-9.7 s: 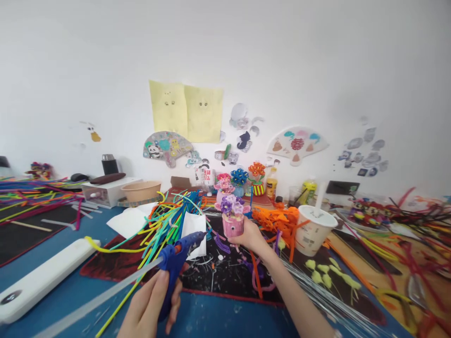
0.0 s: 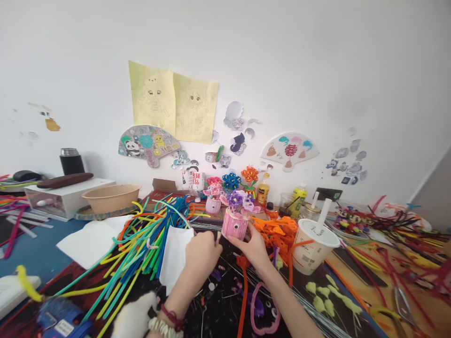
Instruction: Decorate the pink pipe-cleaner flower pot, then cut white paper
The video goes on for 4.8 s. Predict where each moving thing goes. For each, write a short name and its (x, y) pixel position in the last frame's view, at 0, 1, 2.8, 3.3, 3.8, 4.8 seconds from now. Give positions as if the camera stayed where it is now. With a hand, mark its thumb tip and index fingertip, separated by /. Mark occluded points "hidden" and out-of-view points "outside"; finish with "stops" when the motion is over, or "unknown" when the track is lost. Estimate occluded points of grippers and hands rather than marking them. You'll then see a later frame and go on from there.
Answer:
pink pipe-cleaner pot with purple flowers: (236, 219) (228, 234) stops
long orange pipe cleaner with coiled end: (245, 291) (245, 291) (245, 291) (245, 291) (245, 291) (233, 250)
left hand: (219, 247)/(212, 245) (210, 221)/(208, 222) (207, 224)/(201, 224) (208, 225)/(202, 225) (210, 226)/(205, 229) (213, 222)/(212, 232)
right hand: (229, 238)/(235, 222) (223, 253)/(229, 235) unknown

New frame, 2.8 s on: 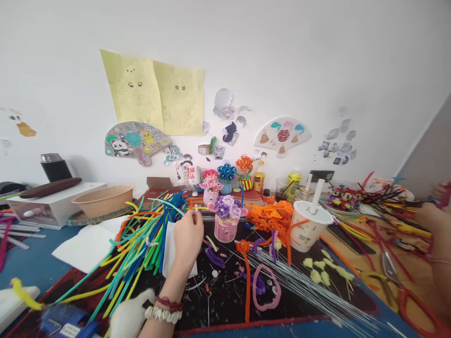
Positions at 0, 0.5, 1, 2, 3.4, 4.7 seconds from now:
short cream pipe-cleaner piece: (196, 209) (198, 209) (201, 211) (206, 208) (211, 208) (201, 208)
long orange pipe cleaner with coiled end: (248, 275) (248, 275) (248, 275) (234, 239) (257, 234) hidden
left hand: (204, 216)/(199, 217) (205, 217)/(200, 218) (208, 218)/(203, 222) (210, 213)/(210, 224) (213, 211)/(214, 225) (208, 211)/(204, 223)

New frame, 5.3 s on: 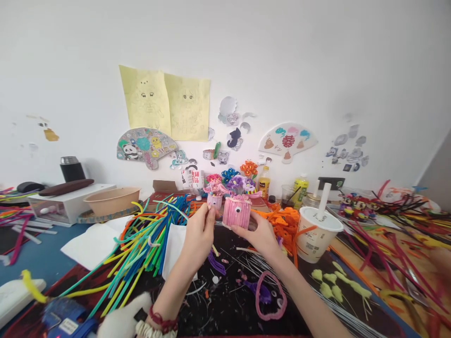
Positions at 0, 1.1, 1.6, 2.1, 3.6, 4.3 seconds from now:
pink pipe-cleaner pot with purple flowers: (237, 207) (238, 209) (237, 210) (236, 211) (236, 209) (232, 215)
left hand: (215, 209)/(217, 221) (234, 220)/(225, 211) (234, 221)/(227, 213) (235, 219)/(226, 216) (224, 215)/(222, 215) (219, 209)/(219, 213)
right hand: (232, 228)/(236, 215) (230, 228)/(238, 208) (231, 228)/(239, 207) (230, 230)/(237, 208) (230, 229)/(235, 212) (239, 234)/(227, 226)

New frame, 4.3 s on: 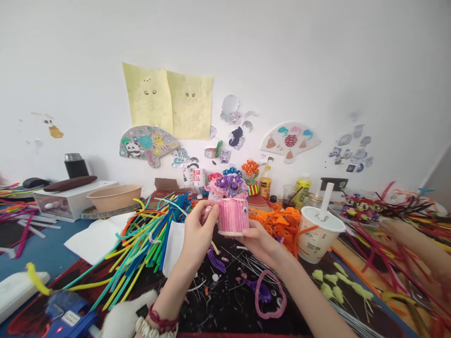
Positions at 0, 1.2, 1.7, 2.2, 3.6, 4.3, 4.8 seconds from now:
pink pipe-cleaner pot with purple flowers: (233, 211) (237, 209) (238, 209) (237, 209) (236, 203) (237, 207) (237, 207)
left hand: (220, 206)/(220, 210) (234, 217)/(227, 207) (235, 217)/(227, 207) (234, 217)/(227, 208) (233, 221)/(226, 211) (236, 224)/(229, 212) (237, 224)/(227, 213)
right hand: (239, 230)/(227, 223) (229, 230)/(240, 208) (231, 228)/(241, 206) (229, 230)/(241, 206) (235, 223)/(237, 207) (231, 228)/(240, 204) (230, 230)/(238, 205)

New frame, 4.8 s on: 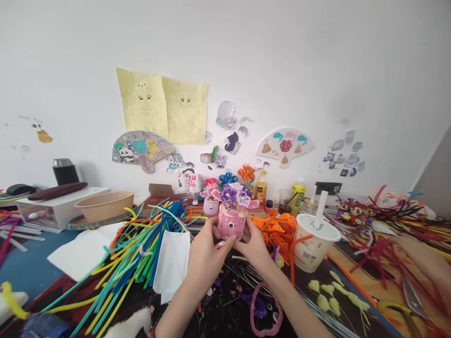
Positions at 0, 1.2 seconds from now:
left hand: (232, 236)/(222, 224) (223, 225)/(219, 213)
right hand: (225, 242)/(234, 215) (242, 223)/(237, 210)

